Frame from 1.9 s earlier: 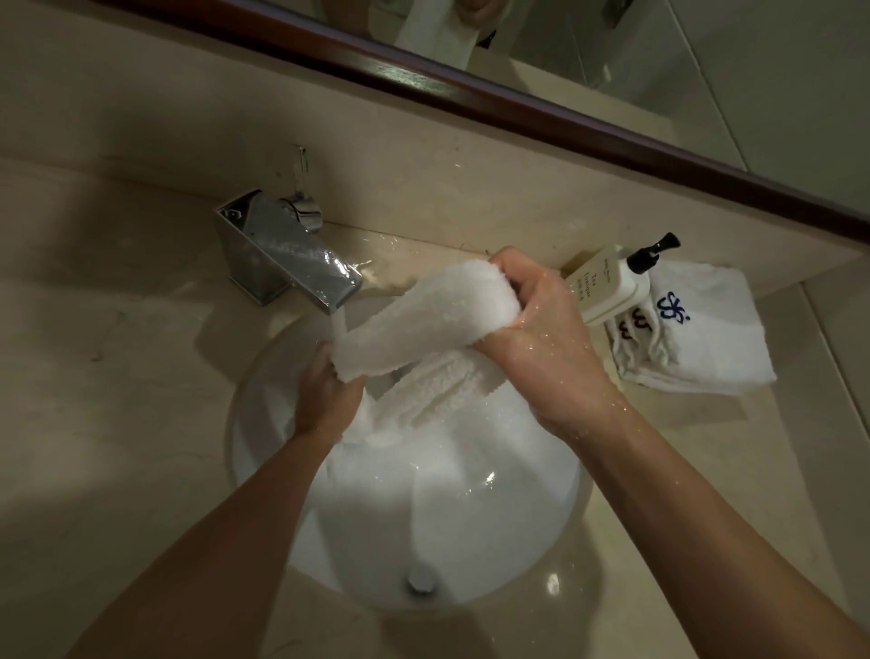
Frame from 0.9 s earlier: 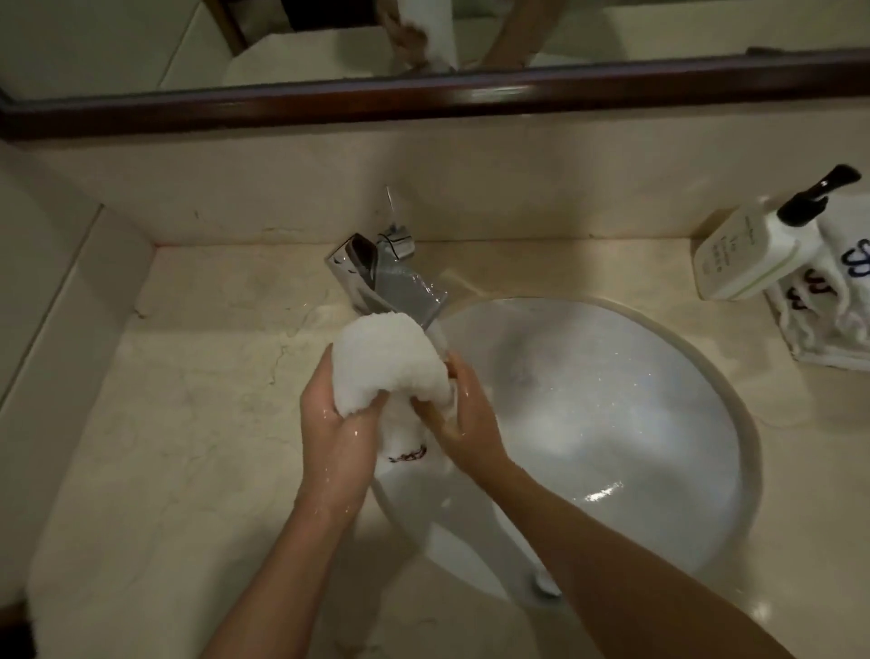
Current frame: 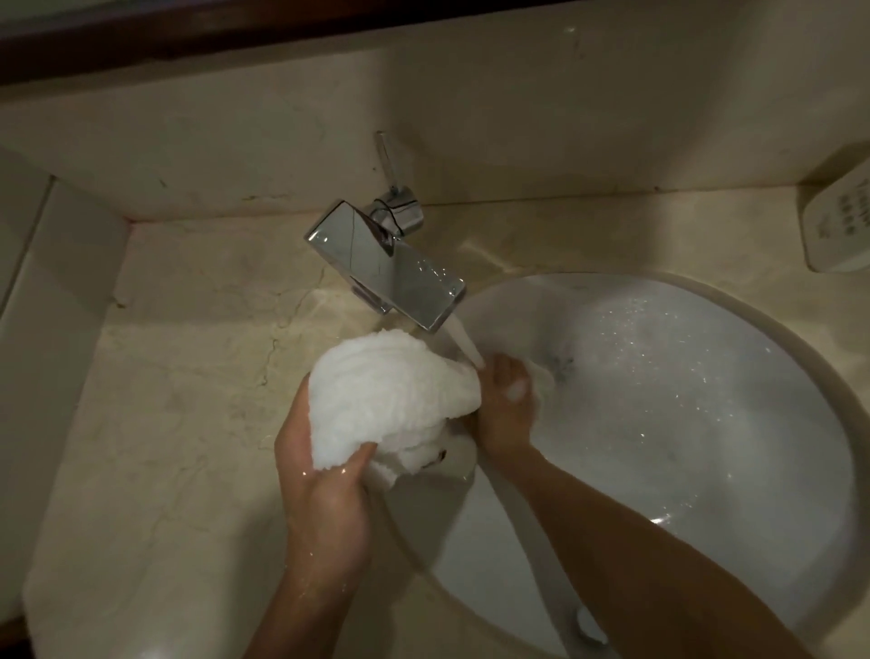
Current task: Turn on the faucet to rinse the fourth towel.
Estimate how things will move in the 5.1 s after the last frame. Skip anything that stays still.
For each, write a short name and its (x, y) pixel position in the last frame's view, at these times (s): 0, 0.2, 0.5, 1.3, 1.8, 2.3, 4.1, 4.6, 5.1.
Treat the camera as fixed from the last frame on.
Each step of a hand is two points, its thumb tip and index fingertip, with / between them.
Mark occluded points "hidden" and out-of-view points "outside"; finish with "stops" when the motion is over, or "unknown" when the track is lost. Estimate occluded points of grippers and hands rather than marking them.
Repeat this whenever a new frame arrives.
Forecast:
white towel with red flower emblem: (394, 405) (399, 396) (404, 403) (464, 394) (579, 442) (535, 424) (480, 380) (477, 397) (462, 368)
left hand: (374, 432)/(357, 363) (396, 428)/(362, 353) (399, 420)/(392, 344) (432, 388)/(408, 327) (565, 356)/(520, 229) (494, 393)/(536, 345) (458, 355)/(508, 354) (442, 363)/(470, 359) (435, 367)/(456, 350)
right hand: (460, 382)/(479, 362) (464, 366)/(476, 338) (453, 397)/(471, 366) (465, 383)/(443, 332) (557, 442)/(595, 107) (525, 467)/(543, 402) (444, 422)/(500, 362) (439, 379)/(458, 355) (439, 384)/(476, 324)

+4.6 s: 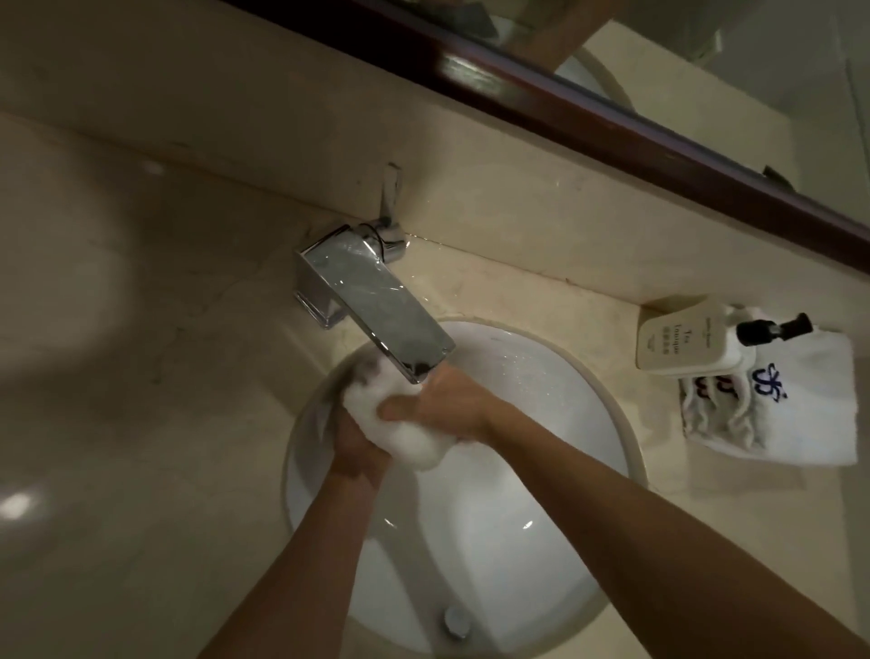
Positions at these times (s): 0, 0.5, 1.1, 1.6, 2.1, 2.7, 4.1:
white towel with red flower emblem: (394, 421) (387, 393) (427, 418) (446, 427) (426, 431) (382, 417) (483, 428)
left hand: (358, 379)/(384, 378) (353, 383)/(380, 371) (385, 362)/(429, 369) (416, 395)/(425, 394) (396, 357)/(415, 360) (378, 369)/(406, 366) (456, 479)/(453, 426)
right hand: (376, 406)/(390, 382) (376, 412)/(410, 355) (433, 415)/(441, 375) (473, 412)/(450, 409) (433, 414)/(440, 391) (377, 364)/(388, 377) (501, 434)/(509, 394)

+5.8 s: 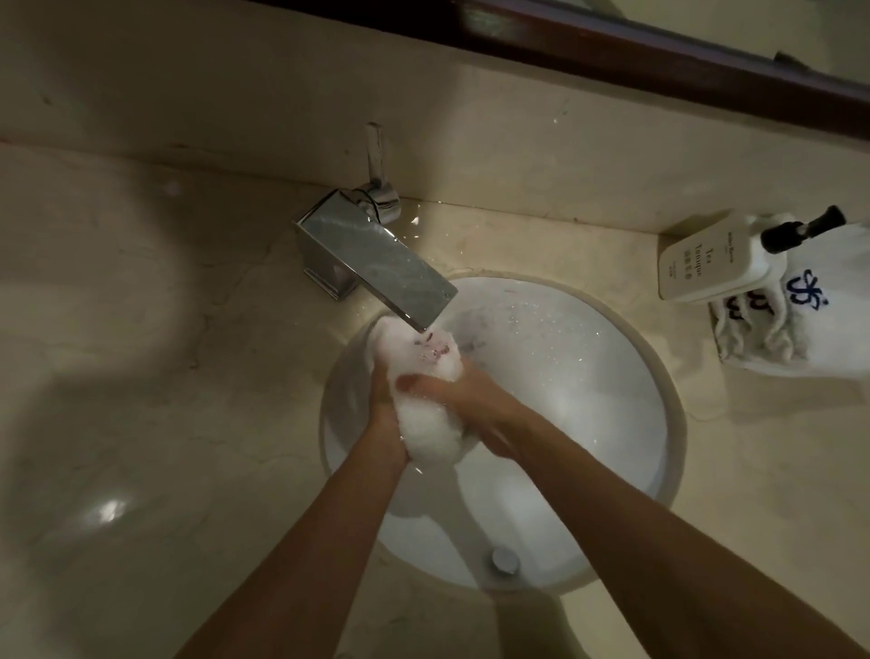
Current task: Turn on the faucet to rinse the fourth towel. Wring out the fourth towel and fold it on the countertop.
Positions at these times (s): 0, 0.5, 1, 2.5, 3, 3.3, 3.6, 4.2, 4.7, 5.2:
white towel with red flower emblem: (424, 394) (426, 381) (427, 369) (550, 414) (586, 471) (539, 459) (537, 422) (616, 469) (538, 414) (531, 377)
chrome faucet lever: (377, 169) (377, 169) (377, 169) (352, 144) (366, 172) stops

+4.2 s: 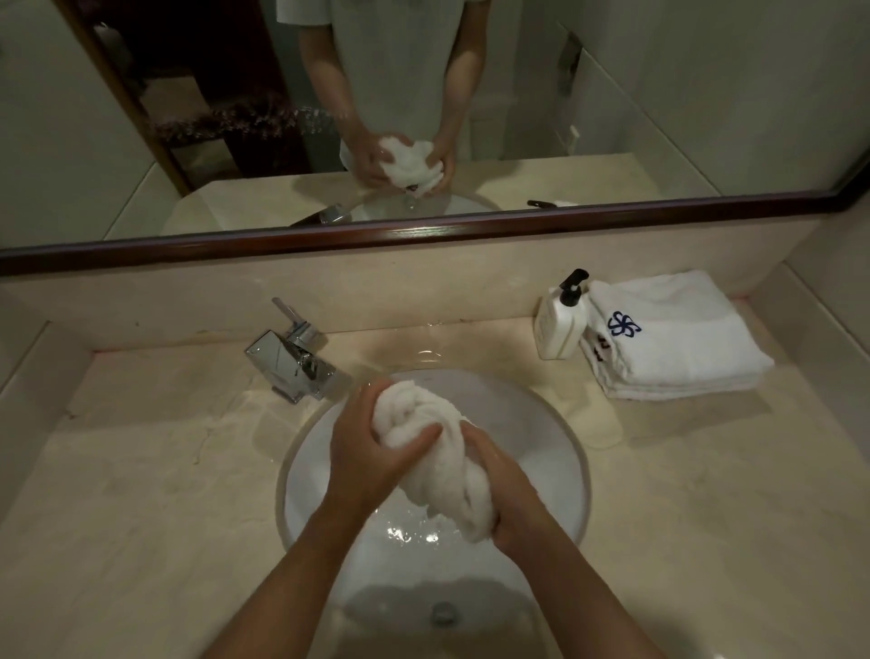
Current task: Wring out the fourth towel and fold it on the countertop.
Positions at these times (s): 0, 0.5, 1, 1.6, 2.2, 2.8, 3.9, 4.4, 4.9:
white towel with red flower emblem: (438, 458) (399, 438) (402, 418) (430, 431) (408, 405) (444, 410) (403, 410) (425, 428) (426, 440)
left hand: (435, 422)/(404, 381) (355, 400)/(365, 398) (362, 387)/(382, 399) (414, 405)/(405, 334) (368, 391)/(372, 380) (419, 388)/(410, 346) (370, 407)/(385, 399) (381, 387)/(384, 379) (393, 386)/(406, 392)
right hand: (456, 423)/(438, 442) (414, 393)/(430, 419) (407, 382)/(426, 395) (449, 406)/(442, 422) (445, 365)/(439, 361) (479, 388)/(461, 395) (440, 359)/(445, 387) (458, 387)/(447, 402) (455, 417)/(451, 430)

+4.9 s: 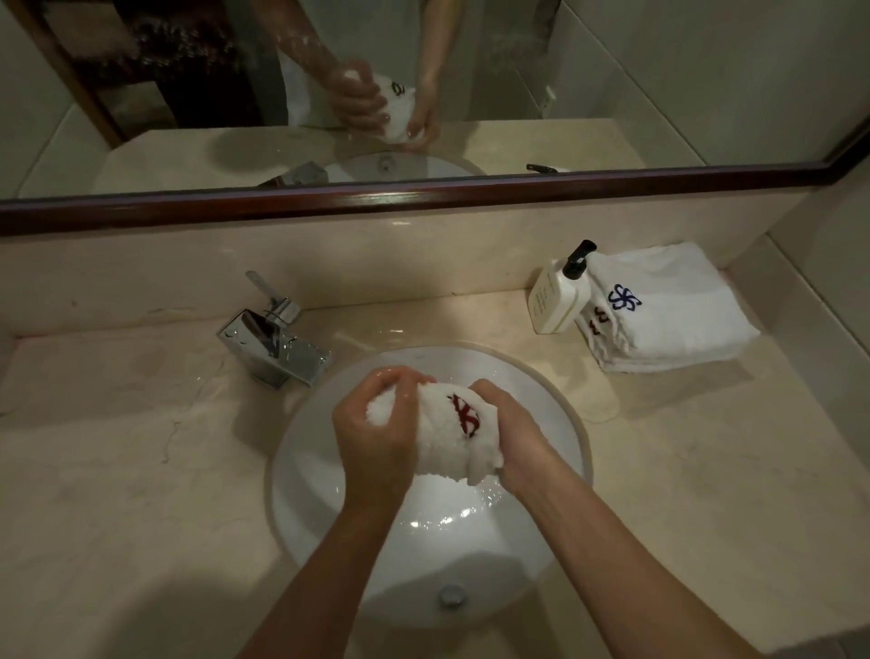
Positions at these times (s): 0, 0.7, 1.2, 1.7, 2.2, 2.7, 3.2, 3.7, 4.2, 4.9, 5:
white towel with red flower emblem: (442, 429) (424, 395) (433, 419) (562, 455) (742, 474) (859, 506) outside (838, 552) (779, 563) outside outside
left hand: (407, 373)/(422, 380) (385, 395)/(399, 385) (384, 406)/(397, 404) (545, 467)/(553, 433) (744, 494)/(712, 443) outside/(816, 481) outside (849, 413)/outside (825, 549)/(784, 473) outside outside
right hand: (465, 401)/(465, 416) (466, 340)/(474, 370) (478, 367)/(477, 395) (604, 438)/(591, 385) (793, 513)/(795, 490) outside outside outside (818, 548)/(808, 550) outside outside

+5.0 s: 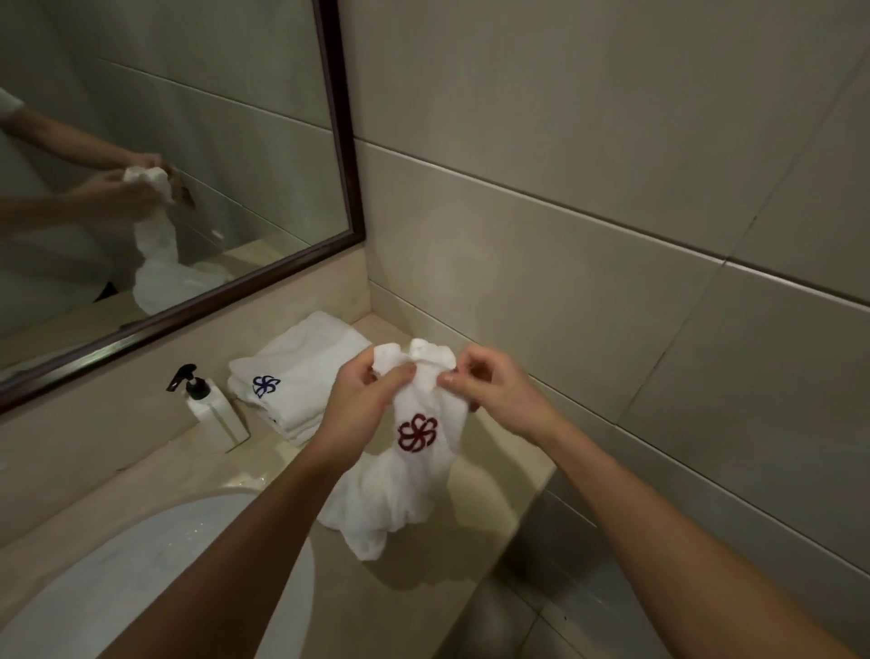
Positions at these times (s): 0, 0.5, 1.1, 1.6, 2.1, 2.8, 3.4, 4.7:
white towel with red flower emblem: (405, 455) (384, 402) (415, 387) (392, 383) (380, 272) (388, 329) (377, 246) (401, 499)
left hand: (408, 365)/(413, 361) (380, 287)/(357, 303) (308, 277)/(304, 295) (267, 294)/(267, 307) (242, 180)/(216, 174) (291, 241)/(306, 230) (270, 205)/(273, 179) (332, 439)/(335, 432)
right hand: (439, 377)/(453, 378) (444, 306)/(458, 315) (486, 330)/(503, 301) (502, 292)/(529, 278) (477, 78)/(463, 66) (470, 306)/(486, 277) (514, 183)/(498, 173) (450, 430)/(456, 429)

